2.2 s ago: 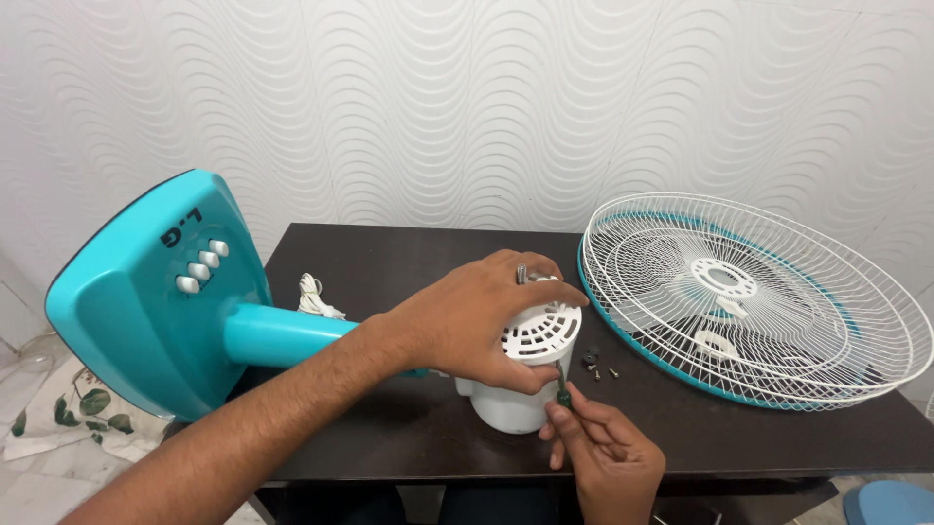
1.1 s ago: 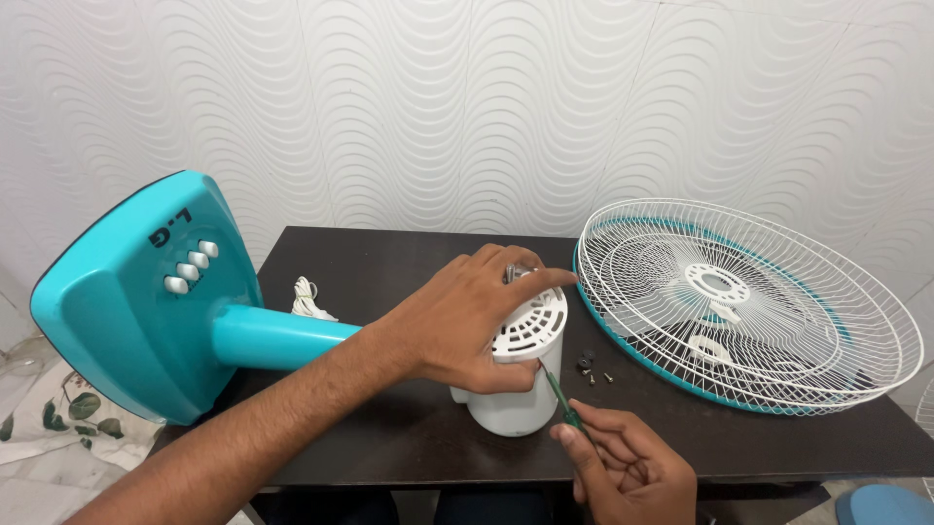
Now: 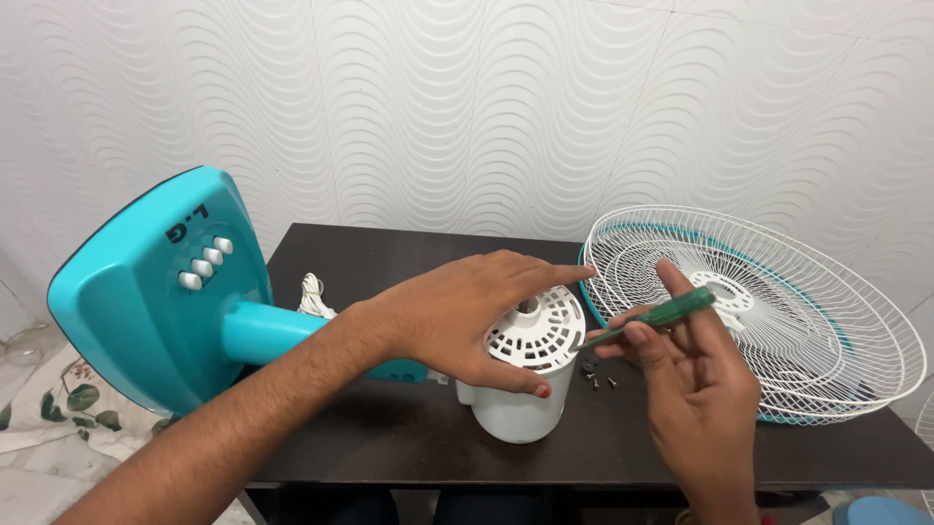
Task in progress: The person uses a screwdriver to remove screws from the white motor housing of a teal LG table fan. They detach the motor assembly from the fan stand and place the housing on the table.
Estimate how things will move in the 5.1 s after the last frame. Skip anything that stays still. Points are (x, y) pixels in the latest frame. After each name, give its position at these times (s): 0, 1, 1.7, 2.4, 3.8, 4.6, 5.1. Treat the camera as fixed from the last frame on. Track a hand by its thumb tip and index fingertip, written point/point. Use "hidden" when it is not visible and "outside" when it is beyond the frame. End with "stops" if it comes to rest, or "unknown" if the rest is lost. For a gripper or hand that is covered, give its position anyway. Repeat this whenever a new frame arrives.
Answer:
green-handled screwdriver: (652, 316) (629, 300) (647, 325) (610, 357) (578, 418) (666, 410) (568, 389)
white slotted motor cover: (536, 324) (537, 330) (540, 335) (522, 320) (516, 319) (515, 324) (514, 328)
left hand: (541, 396)/(590, 269) (544, 396)/(583, 280) (544, 392)/(589, 291) (541, 397)/(552, 262) (538, 413)/(449, 260) (536, 403)/(521, 344) (536, 397)/(525, 336)
right hand: (639, 327)/(664, 267) (626, 325)/(669, 250) (654, 339)/(696, 283) (578, 352)/(573, 377) (559, 380)/(555, 338) (576, 394)/(626, 321) (501, 426)/(546, 323)

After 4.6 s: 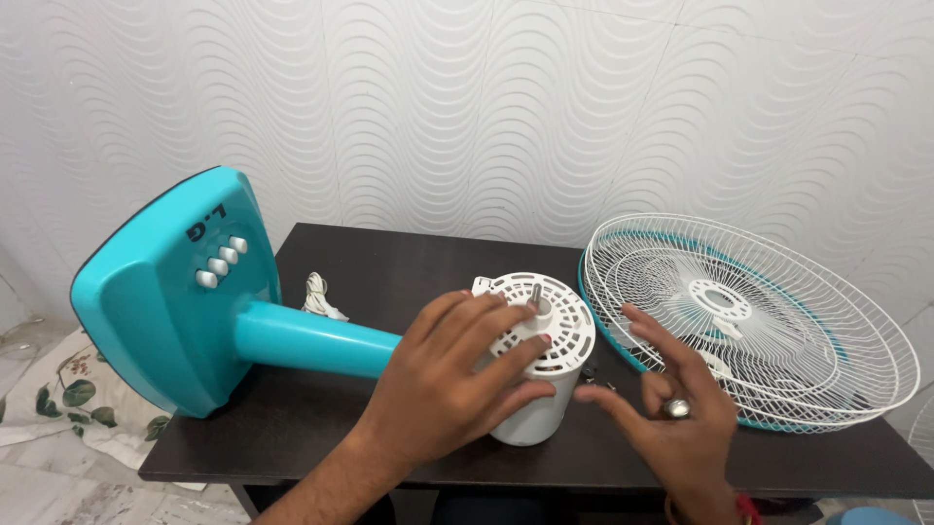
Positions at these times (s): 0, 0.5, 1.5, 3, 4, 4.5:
green-handled screwdriver: (676, 407) (579, 386) (576, 397) (651, 438) (572, 420) (556, 420)
left hand: (553, 397)/(540, 340) (552, 392)/(542, 333) (569, 390)/(541, 343) (569, 389)/(560, 341) stops
right hand: (588, 391)/(638, 321) (514, 421)/(558, 322) (514, 424)/(559, 334) (675, 439)/(668, 441) (576, 438)/(570, 425) (554, 434)/(552, 427)

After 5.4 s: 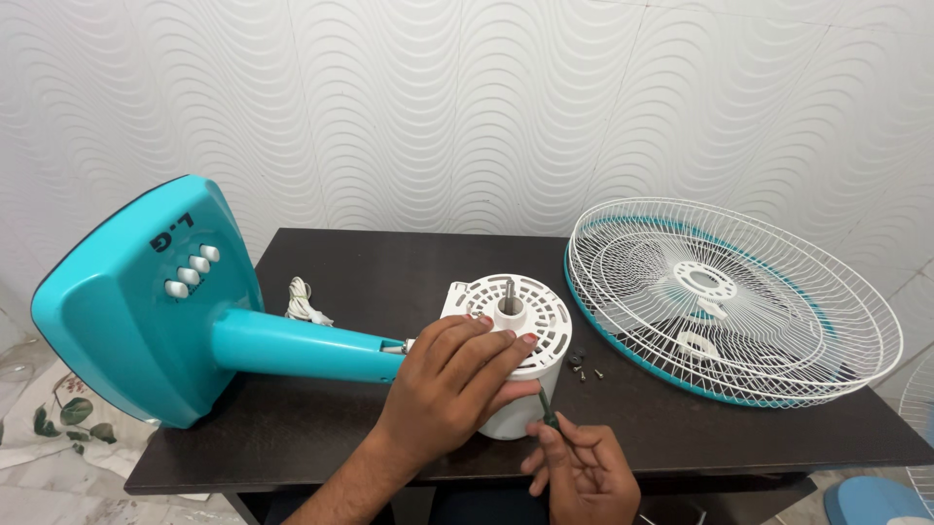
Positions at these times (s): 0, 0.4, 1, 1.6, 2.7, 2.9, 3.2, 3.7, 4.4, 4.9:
green-handled screwdriver: (550, 417) (554, 414) (559, 406) (567, 399) (575, 374) (570, 383) (568, 405) (648, 379) (614, 308) (594, 293)
left hand: (538, 394)/(530, 342) (539, 393)/(531, 341) (532, 387)/(528, 343) (532, 393)/(528, 351) (529, 396)/(526, 355) (529, 393)/(522, 352) (529, 396)/(524, 352) (533, 397)/(516, 341) (539, 390)/(495, 288) (536, 394)/(491, 293)
right hand: (550, 430)/(552, 425) (557, 431)/(557, 427) (560, 424)/(559, 420) (571, 413)/(570, 401) (583, 388)/(584, 366) (577, 394)/(579, 377) (563, 415)/(568, 397) (652, 389)/(646, 370) (607, 327)/(647, 240) (588, 314)/(617, 228)

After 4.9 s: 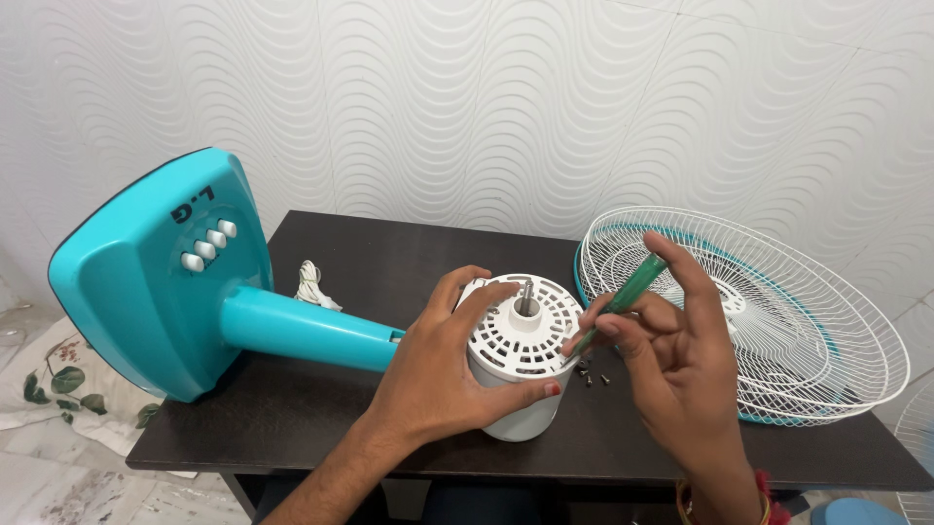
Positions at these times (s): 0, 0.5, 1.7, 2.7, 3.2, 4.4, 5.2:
green-handled screwdriver: (620, 300) (601, 293) (584, 309) (558, 292) (570, 291) (600, 310) (634, 352)
left hand: (553, 397)/(510, 292) (554, 399)/(511, 292) (555, 408)/(516, 297) (554, 405)/(515, 296) (555, 405)/(513, 295) (550, 418)/(500, 273) (534, 420)/(446, 245)
right hand: (613, 321)/(649, 237) (598, 313)/(623, 228) (577, 337)/(585, 250) (553, 300)/(542, 236) (567, 304)/(558, 233) (596, 329)/(606, 261) (580, 362)/(610, 307)

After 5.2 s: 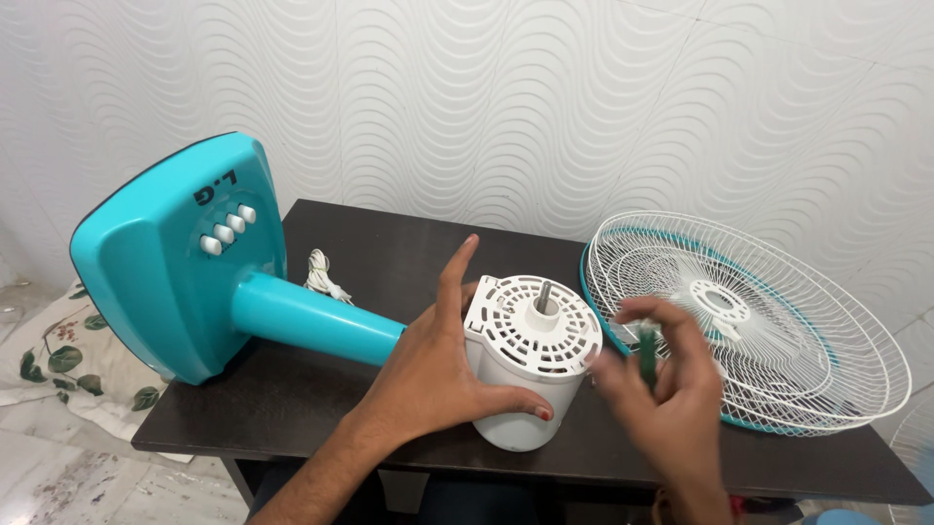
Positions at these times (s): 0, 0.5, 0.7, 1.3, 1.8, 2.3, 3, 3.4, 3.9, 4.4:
green-handled screwdriver: (647, 354) (593, 403) (595, 407) (616, 382) (607, 388) (603, 390) (648, 401) (590, 385) stops
white slotted motor cover: (536, 325) (535, 322) (536, 322) (535, 321) (533, 321) (534, 325) (533, 326) (549, 332) (551, 334) (562, 330)
left hand: (545, 417)/(463, 240) (542, 413)/(479, 268) (541, 414)/(485, 276) (541, 418)/(478, 270) (541, 415)/(487, 280) (539, 421)/(492, 286) (523, 398)/(476, 276) (528, 421)/(579, 239) (539, 401)/(577, 293) (544, 396)/(615, 243)
right hand: (593, 362)/(624, 309) (589, 381)/(574, 353) (576, 371)/(574, 354) (584, 363)/(587, 334) (590, 352)/(588, 339) (586, 352)/(590, 343) (585, 382)/(625, 340) (509, 424)/(559, 329) (506, 419)/(545, 356) (511, 417)/(545, 360)

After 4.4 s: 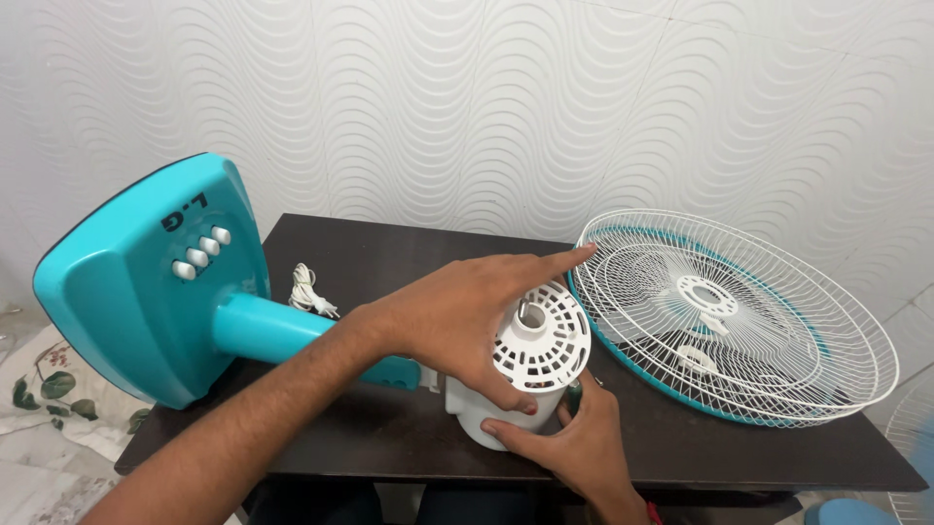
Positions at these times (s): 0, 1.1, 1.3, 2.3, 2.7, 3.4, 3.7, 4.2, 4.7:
green-handled screwdriver: (574, 395) (571, 397) (571, 398) (698, 399) (656, 402) (602, 345) (653, 415) (671, 499) (695, 524)
left hand: (521, 406)/(586, 245) (527, 404)/(597, 254) (522, 405)/(596, 262) (522, 402)/(582, 311) (522, 403)/(578, 317) (518, 406)/(567, 327) (514, 401)/(570, 318) (513, 403)/(568, 316) (512, 399)/(566, 308)
right hand: (494, 426)/(527, 365) (493, 423)/(524, 356) (494, 421)/(527, 353) (740, 396)/(748, 367) (673, 397)/(649, 377) (611, 339)/(608, 299) (652, 369)/(624, 367) (705, 496)/(672, 477) (735, 519)/(693, 499)

